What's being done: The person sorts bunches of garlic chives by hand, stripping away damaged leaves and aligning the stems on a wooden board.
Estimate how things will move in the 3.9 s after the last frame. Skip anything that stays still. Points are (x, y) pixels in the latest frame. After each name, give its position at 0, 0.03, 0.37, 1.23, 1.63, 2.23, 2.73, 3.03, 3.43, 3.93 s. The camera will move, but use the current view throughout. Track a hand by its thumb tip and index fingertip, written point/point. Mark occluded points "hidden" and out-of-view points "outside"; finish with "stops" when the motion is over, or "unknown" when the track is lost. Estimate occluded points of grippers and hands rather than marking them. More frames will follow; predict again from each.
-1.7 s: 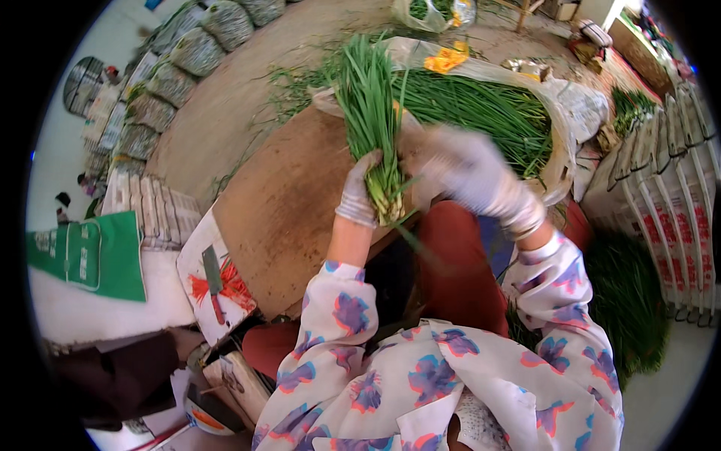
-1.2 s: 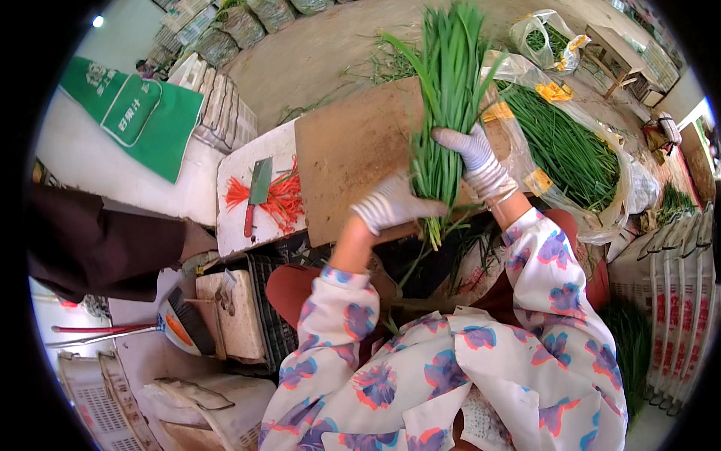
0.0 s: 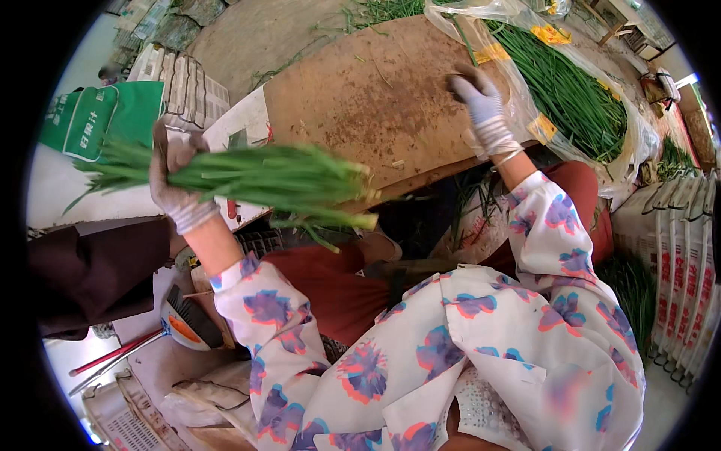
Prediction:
bunch of garlic chives: (248, 177) (252, 188) (323, 231) (332, 202) (309, 208) (317, 176) (323, 186) (314, 159) (304, 127) (280, 103)
left hand: (159, 149)/(165, 123) (173, 160)/(178, 136) (283, 198)/(284, 206) (288, 175)/(297, 175) (263, 177)/(270, 177) (220, 133)/(232, 124) (223, 141)/(228, 138) (237, 121)/(250, 111) (233, 103)/(248, 89) (208, 90)/(219, 70)
right hand: (455, 81)/(455, 67) (474, 86)/(473, 75) (520, 111)/(526, 106) (483, 100)/(490, 111) (472, 131)/(470, 139) (434, 282)/(430, 278) (435, 274)/(433, 272) (437, 265)/(435, 265) (442, 245)/(440, 243) (431, 97)/(427, 87)

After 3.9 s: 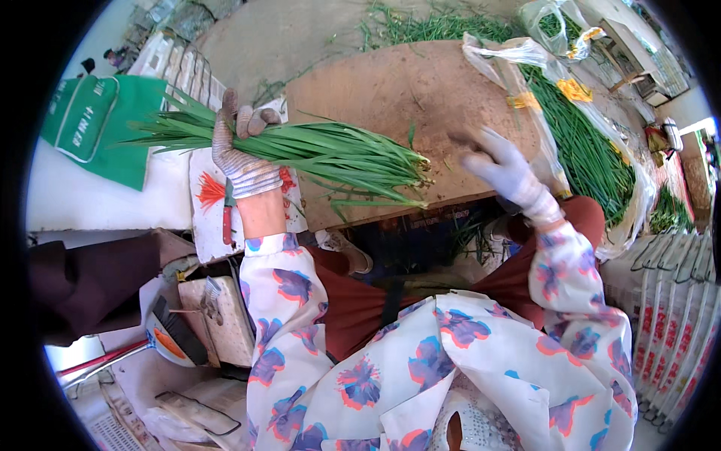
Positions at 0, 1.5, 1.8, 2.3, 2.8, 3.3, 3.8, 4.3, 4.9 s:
bunch of garlic chives: (302, 147) (288, 139) (270, 127) (284, 105) (285, 138) (275, 157) (273, 148) (264, 150) (270, 148)
left hand: (221, 117)/(236, 95) (208, 124)/(211, 115) (209, 91)/(220, 104) (278, 79)/(286, 47) (212, 100)/(221, 90) (187, 132)/(193, 125) (189, 132)/(194, 125) (185, 149)/(189, 141) (191, 157)/(194, 153)
right hand: (461, 165)/(458, 151) (517, 85)/(501, 67) (414, 51)/(417, 7) (311, 148)/(314, 135) (363, 184)/(400, 139) (414, 197)/(416, 205) (347, 146)/(340, 124) (353, 156)/(330, 145) (404, 106)/(388, 97)

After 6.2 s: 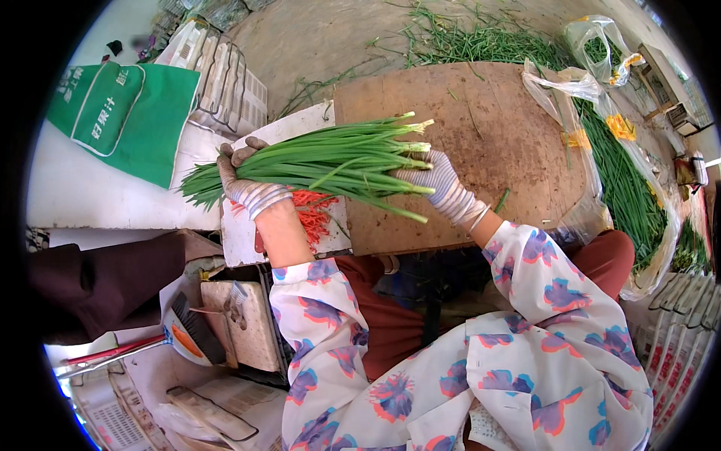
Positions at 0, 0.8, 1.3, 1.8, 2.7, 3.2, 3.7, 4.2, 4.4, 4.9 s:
bunch of garlic chives: (310, 159) (288, 178) (294, 177) (295, 176) (307, 161) (333, 144) (307, 137) (307, 140) (305, 143) (314, 142)
left hand: (217, 157)/(222, 149) (194, 175)/(198, 164) (195, 168)/(198, 156) (201, 162)/(204, 145) (228, 140)/(233, 130) (248, 131)/(255, 136) (241, 145)/(248, 147) (255, 133)/(263, 136) (247, 138)/(252, 141) (220, 155)/(228, 142)
right hand: (401, 164)/(392, 149) (510, 119)/(500, 122) (397, 163)/(394, 142) (382, 173)/(365, 162) (402, 188)/(385, 169) outside (371, 174)/(380, 154) (404, 168)/(390, 170) (473, 53)/(460, 61) (452, 125)/(443, 115)

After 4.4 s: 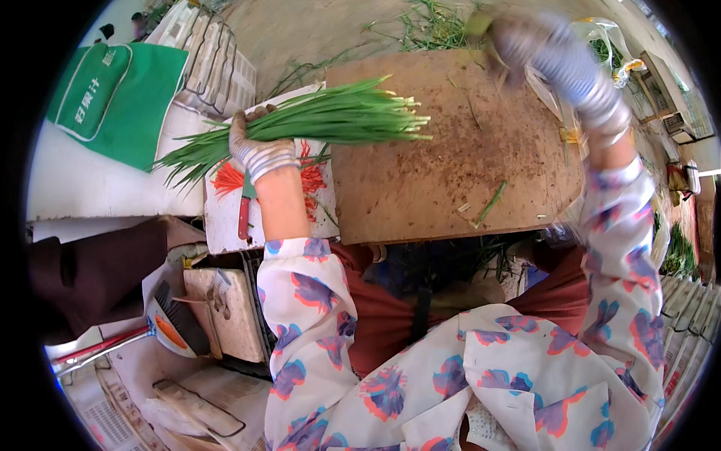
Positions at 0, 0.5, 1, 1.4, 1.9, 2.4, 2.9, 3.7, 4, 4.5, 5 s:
bunch of garlic chives: (302, 121) (311, 120) (316, 129) (334, 120) (316, 121) (329, 116) (294, 149) (284, 164) (273, 171) (275, 169) (267, 173)
left hand: (241, 113)/(246, 116) (211, 130)/(221, 117) (221, 122)/(229, 108) (245, 126)/(250, 122) (237, 138)/(239, 135) (239, 133)/(246, 130) (190, 143)/(193, 123) (166, 170)/(161, 146) (155, 182)/(149, 156) (165, 168)/(162, 137) (171, 169)/(166, 136)
right hand: (496, 39)/(480, 45) (461, 112)/(450, 101) (413, 144)/(409, 128) (426, 142)/(425, 123) (561, 36)/(563, 11) (406, 142)/(421, 105) (475, 164)/(467, 154) (395, 157)/(391, 134) (383, 163)/(378, 140) (403, 133)/(398, 115) (380, 188)/(377, 176)

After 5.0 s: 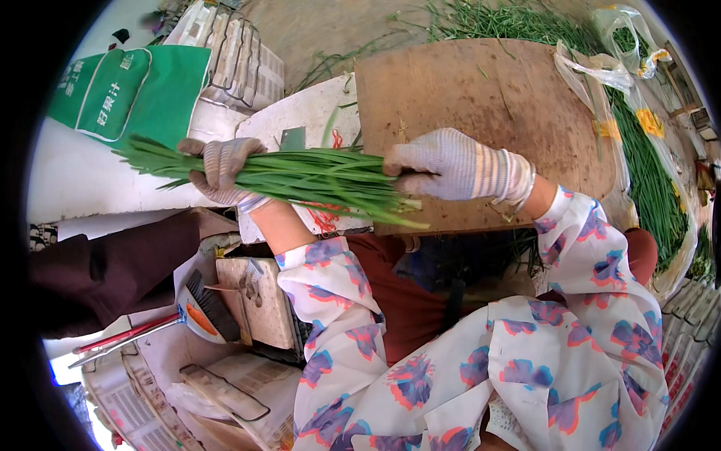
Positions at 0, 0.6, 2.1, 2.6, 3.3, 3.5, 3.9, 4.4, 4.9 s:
bunch of garlic chives: (287, 176) (288, 182) (325, 26) (304, 31) (262, 59) (239, 77) (268, 62) (205, 165) (339, 152)
left hand: (192, 177)/(184, 146) (177, 193)/(170, 165) outside outside/(233, 5) (175, 59)/(176, 67) (168, 64)/(169, 67) (185, 78)/(186, 81) (142, 197)/(150, 204) (290, 103)/(317, 100)
right hand: (403, 186)/(399, 174) (526, 26)/outside (554, 104)/(528, 90) (440, 141)/(448, 111) (449, 60)/(444, 40) (547, 64)/(539, 63) (391, 92)/(385, 100) outside/(553, 0) (423, 63)/(420, 65)

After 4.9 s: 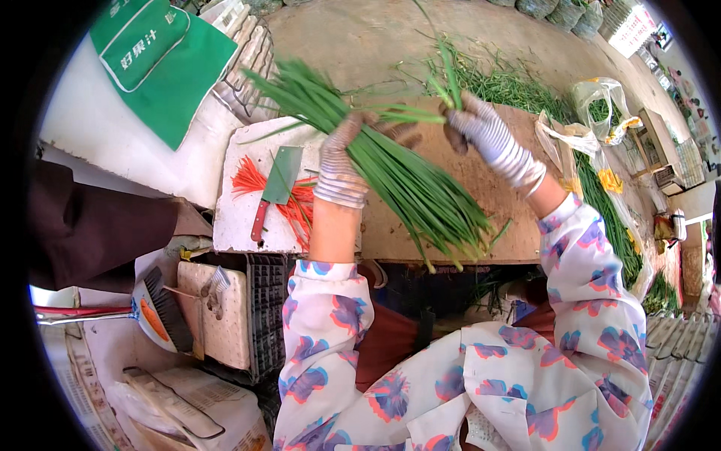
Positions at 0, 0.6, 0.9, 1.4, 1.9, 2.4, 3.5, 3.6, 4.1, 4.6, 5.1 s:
bunch of garlic chives: (377, 163) (284, 157) (292, 149) (271, 158) (207, 198) (191, 230) (214, 196) (218, 197) (225, 198) (287, 158) (278, 156)
red plastic tie string: hidden hidden hidden hidden hidden hidden hidden hidden (419, 177) (484, 164) (484, 164)
left hand: (350, 109)/(371, 114) (185, 163)/(189, 138) (193, 152)/(200, 130) (181, 167)/(187, 152) (155, 207)/(170, 214) (153, 238)/(167, 237) (157, 237)/(157, 237) (156, 239)/(153, 235) (158, 236)/(151, 222) (200, 164)/(195, 143) (225, 141)/(225, 116)
right hand: (456, 111)/(450, 112) (502, 247)/(494, 259) (510, 91)/(506, 92) (487, 192)/(491, 192) (461, 101)/(465, 89) (346, 209)/(347, 205) (329, 207)/(332, 203) (328, 204)/(334, 199) (485, 163)/(481, 158) (392, 174)/(400, 156) (385, 185)/(391, 177)

